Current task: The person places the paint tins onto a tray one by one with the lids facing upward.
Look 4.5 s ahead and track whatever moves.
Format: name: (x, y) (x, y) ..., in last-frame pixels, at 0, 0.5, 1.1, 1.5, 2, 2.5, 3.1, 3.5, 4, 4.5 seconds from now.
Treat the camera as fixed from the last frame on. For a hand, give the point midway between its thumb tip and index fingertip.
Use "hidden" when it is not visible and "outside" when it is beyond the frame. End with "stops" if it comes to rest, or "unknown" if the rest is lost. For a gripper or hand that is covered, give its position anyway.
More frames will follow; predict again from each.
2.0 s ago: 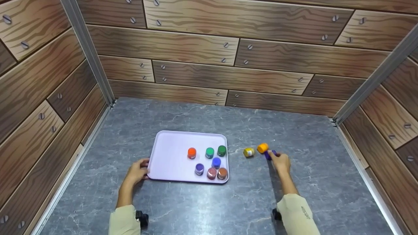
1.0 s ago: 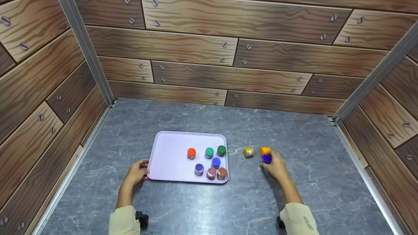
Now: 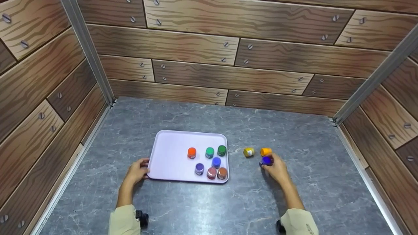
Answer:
dark blue paint tin: (266, 161) (263, 159) (254, 154) (248, 149) (242, 144) (235, 140) (228, 137) (225, 139) (223, 141) (222, 142)
right hand: (269, 163) (266, 162) (257, 156) (252, 152) (245, 147) (238, 143) (232, 140) (229, 142) stops

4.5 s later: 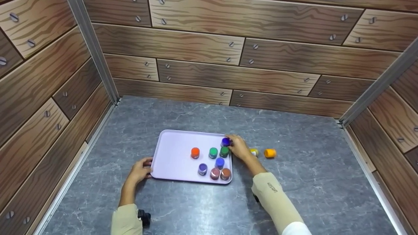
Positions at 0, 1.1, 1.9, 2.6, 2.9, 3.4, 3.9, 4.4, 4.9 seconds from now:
right hand: (232, 144) (260, 144) (277, 155) (277, 155) (276, 156) stops

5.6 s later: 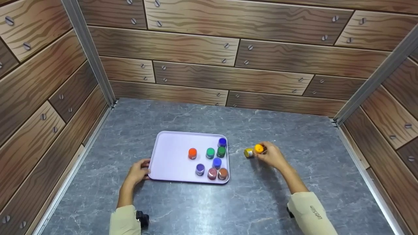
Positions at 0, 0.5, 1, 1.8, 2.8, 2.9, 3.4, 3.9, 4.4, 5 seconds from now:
light orange paint tin: (259, 149) (249, 149) (237, 151) (220, 154) (199, 160) (197, 160) (188, 163) (182, 167) (176, 168) (175, 168)
right hand: (262, 153) (252, 153) (240, 155) (224, 158) (204, 163) (202, 163) (193, 166) (188, 170) (183, 170) (182, 170)

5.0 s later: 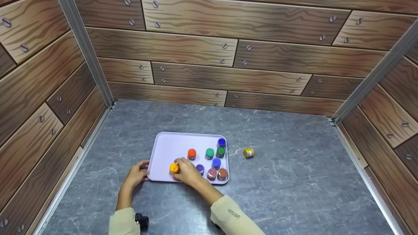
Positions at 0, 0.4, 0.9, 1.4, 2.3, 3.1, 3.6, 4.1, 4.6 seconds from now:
right hand: (181, 170) (186, 167) (203, 160) (226, 156) (255, 154) (253, 154) stops

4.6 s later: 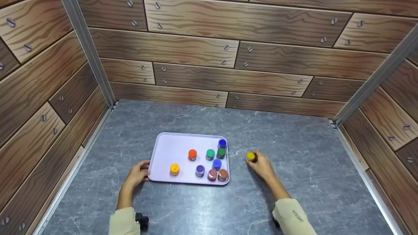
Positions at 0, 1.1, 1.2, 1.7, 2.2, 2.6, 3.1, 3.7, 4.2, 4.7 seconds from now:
mustard yellow paint tin: (250, 157) (242, 153) (241, 153) (231, 153) (220, 155) (210, 157) (200, 160) (190, 165) (187, 167) (186, 169)
right hand: (254, 159) (247, 156) (246, 156) (236, 156) (224, 158) (215, 160) (206, 163) (195, 167) (193, 170) (192, 171)

